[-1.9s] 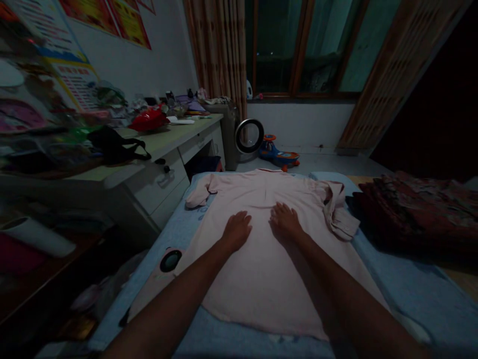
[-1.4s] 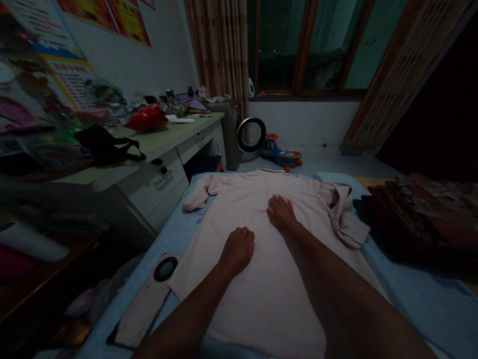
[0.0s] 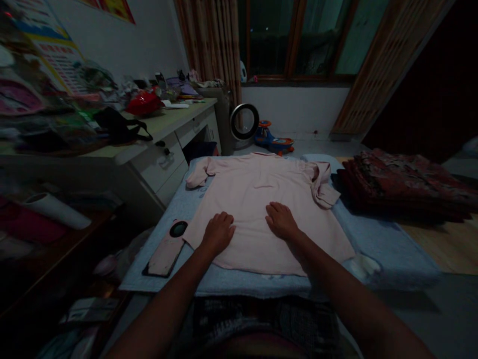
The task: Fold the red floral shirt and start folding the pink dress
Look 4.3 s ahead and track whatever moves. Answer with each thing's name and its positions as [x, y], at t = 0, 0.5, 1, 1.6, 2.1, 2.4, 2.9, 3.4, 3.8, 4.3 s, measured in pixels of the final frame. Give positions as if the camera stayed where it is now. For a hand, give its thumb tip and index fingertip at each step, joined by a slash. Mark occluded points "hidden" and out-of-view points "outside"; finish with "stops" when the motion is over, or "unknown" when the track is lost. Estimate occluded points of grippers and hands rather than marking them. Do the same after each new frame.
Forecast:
left hand: [233, 226]/[232, 224] [244, 231]/[245, 222] [235, 225]/[236, 216] [258, 196]/[258, 190] [256, 187]/[256, 183] [261, 191]/[259, 184] [270, 198]/[269, 190] [263, 188]/[263, 184] [261, 191]/[259, 186] [262, 190]/[259, 182]
right hand: [268, 217]/[266, 209] [272, 224]/[270, 221] [262, 207]/[262, 199] [267, 194]/[265, 190] [279, 193]/[276, 189] [274, 194]/[271, 190] [285, 184]/[288, 181] [286, 178]/[286, 177] [281, 175]/[284, 171] [280, 173]/[281, 171]

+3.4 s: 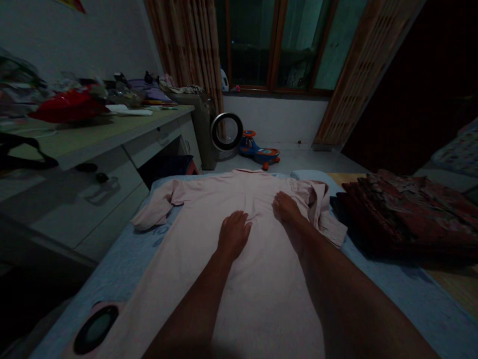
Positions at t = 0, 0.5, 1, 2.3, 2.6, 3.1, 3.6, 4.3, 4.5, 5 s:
pink dress: [252, 245] [248, 246] [250, 243] [248, 240] [251, 238] [252, 236] [251, 237] [251, 256] stops
left hand: [249, 224]/[248, 216] [246, 226]/[244, 218] [247, 224]/[243, 213] [224, 194]/[221, 190] [241, 192]/[238, 186] [230, 185]/[226, 181] [237, 204]/[237, 200] [220, 248]/[220, 233] [224, 258]/[221, 240] [230, 273]/[231, 256]
right hand: [276, 203]/[276, 201] [270, 200]/[274, 193] [269, 197]/[270, 193] [275, 193]/[277, 193] [266, 192]/[267, 189] [272, 188]/[275, 186] [269, 197]/[270, 193] [287, 227]/[288, 219] [288, 239]/[288, 233] [310, 271]/[308, 256]

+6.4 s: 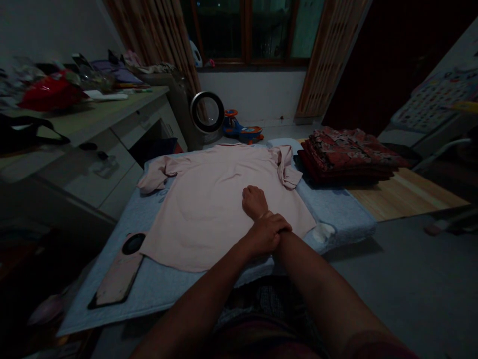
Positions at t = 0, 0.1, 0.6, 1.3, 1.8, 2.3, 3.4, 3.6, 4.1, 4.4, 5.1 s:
left hand: [275, 236]/[289, 233] [273, 237]/[286, 232] [270, 233]/[278, 230] [272, 238]/[281, 232] [241, 212]/[244, 204] [234, 219]/[228, 205] [203, 228]/[195, 215] [196, 229]/[185, 217] [205, 228]/[197, 215] [186, 229]/[177, 219] [156, 225]/[156, 219]
right hand: [246, 196]/[245, 195] [247, 195]/[245, 195] [247, 197]/[245, 195] [247, 196]/[245, 195] [245, 197]/[245, 195] [248, 198]/[247, 195] [268, 216]/[267, 206] [281, 214]/[282, 205] [269, 220]/[268, 210] stops

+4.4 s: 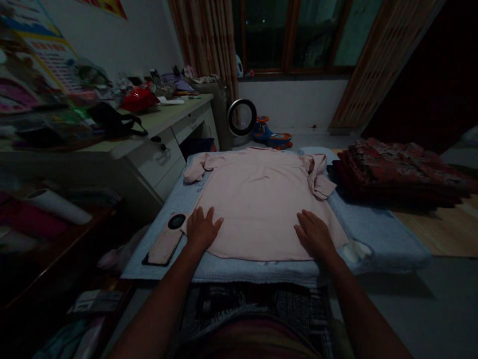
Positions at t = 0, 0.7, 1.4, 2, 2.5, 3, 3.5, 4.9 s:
left hand: [217, 219]/[210, 209] [195, 210]/[195, 205] [230, 217]/[229, 215] [277, 209]/[279, 203] [276, 210]/[278, 203] [277, 209]/[278, 200] [286, 194]/[278, 184] [274, 178]/[275, 178]
right hand: [297, 226]/[298, 216] [297, 226]/[298, 216] [302, 223]/[304, 215] [314, 193]/[318, 181] [315, 179]/[314, 175] [296, 197]/[293, 189] [300, 204]/[297, 200] [322, 212]/[318, 211]

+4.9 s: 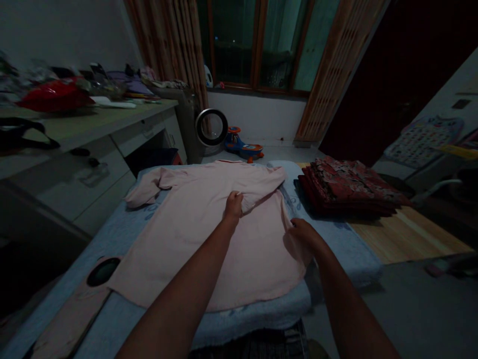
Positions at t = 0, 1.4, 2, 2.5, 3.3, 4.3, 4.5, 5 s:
pink dress: [220, 226] [216, 226] [214, 224] [211, 225] stops
left hand: [242, 196]/[244, 196] [264, 202]/[264, 194] [245, 209]/[252, 199] [254, 234]/[256, 224] [239, 243]/[243, 224] [244, 252]/[248, 245] [244, 253]/[248, 246] [243, 257]/[252, 248]
right hand: [292, 231]/[288, 229] [270, 254]/[261, 241] [254, 272]/[250, 268] [275, 284]/[273, 254] [276, 286]/[268, 279] [281, 283]/[277, 279] [282, 284]/[277, 280] [278, 274]/[277, 280]

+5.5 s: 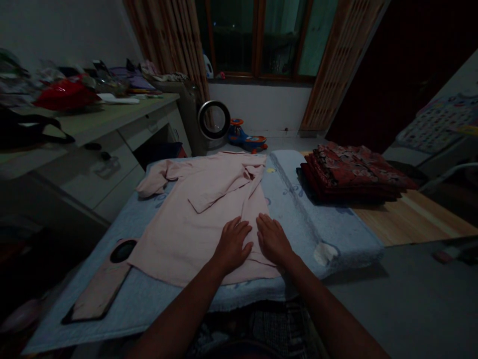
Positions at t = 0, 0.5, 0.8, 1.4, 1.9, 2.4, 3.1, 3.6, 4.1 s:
left hand: [250, 243]/[253, 230] [242, 236]/[247, 226] [243, 236]/[248, 226] [211, 205]/[209, 193] [202, 190]/[202, 188] unknown
right hand: [261, 231]/[255, 218] [255, 235]/[255, 220] [255, 234]/[255, 222] [256, 192]/[253, 191] [249, 195]/[251, 185] [247, 196]/[251, 187] [253, 183]/[253, 180] stops

